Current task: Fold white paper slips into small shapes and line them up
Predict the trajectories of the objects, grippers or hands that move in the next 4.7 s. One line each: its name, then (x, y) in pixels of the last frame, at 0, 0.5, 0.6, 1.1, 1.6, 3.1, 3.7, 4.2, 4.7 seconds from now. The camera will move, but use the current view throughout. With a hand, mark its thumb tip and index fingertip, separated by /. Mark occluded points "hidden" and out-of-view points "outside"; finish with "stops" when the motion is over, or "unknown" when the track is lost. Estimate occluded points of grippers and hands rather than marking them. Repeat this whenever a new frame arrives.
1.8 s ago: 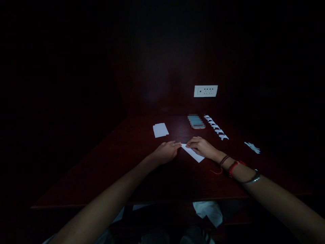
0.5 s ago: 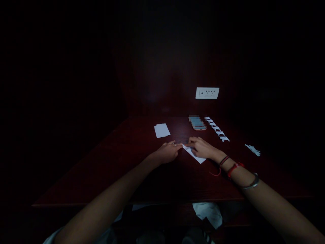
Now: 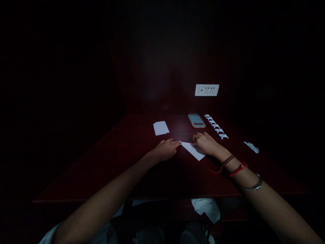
white folded paper slip: (194, 150) (195, 150) (195, 150) (192, 148) (194, 152) (192, 146) (192, 147) (190, 142) (186, 146)
left hand: (176, 149)/(183, 144) (177, 149)/(184, 145) (177, 149)/(186, 145) (181, 142)/(182, 143) (183, 143)/(183, 143) (177, 140)/(178, 140) (179, 142)/(184, 137) (178, 145)/(184, 142) (180, 149)/(186, 145)
right hand: (197, 145)/(194, 146) (194, 142)/(192, 140) (191, 144)/(191, 142) (189, 141)/(189, 141) (188, 143)/(188, 144) (193, 141)/(192, 142) (192, 141)/(189, 138) (195, 141)/(194, 132) (192, 144)/(187, 144)

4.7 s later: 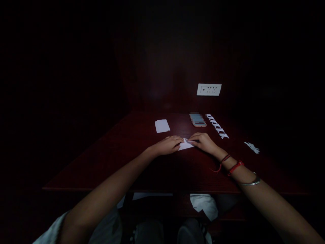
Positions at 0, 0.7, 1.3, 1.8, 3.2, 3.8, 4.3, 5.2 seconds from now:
right hand: (192, 142)/(187, 141) (193, 148)/(187, 145) (193, 148)/(188, 146) (193, 148)/(188, 147) (192, 147)/(188, 146) (192, 148)/(188, 147) (192, 148)/(188, 148) (194, 142)/(189, 140)

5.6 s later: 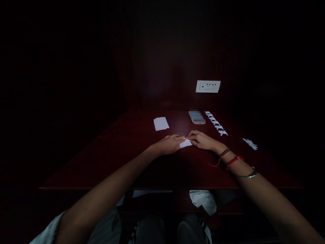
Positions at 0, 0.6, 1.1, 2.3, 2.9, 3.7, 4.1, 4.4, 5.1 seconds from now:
white folded paper slip: (186, 143) (186, 142) (186, 142) (189, 145) (186, 146) (181, 138) (178, 131) (185, 147) (182, 148)
right hand: (192, 142)/(185, 139) (194, 142)/(192, 142) (199, 138)/(194, 137) (190, 141)/(190, 140) (189, 138)/(186, 139) (196, 135)/(196, 137) (198, 132)/(195, 129) (193, 143)/(189, 139) (190, 147)/(189, 144)

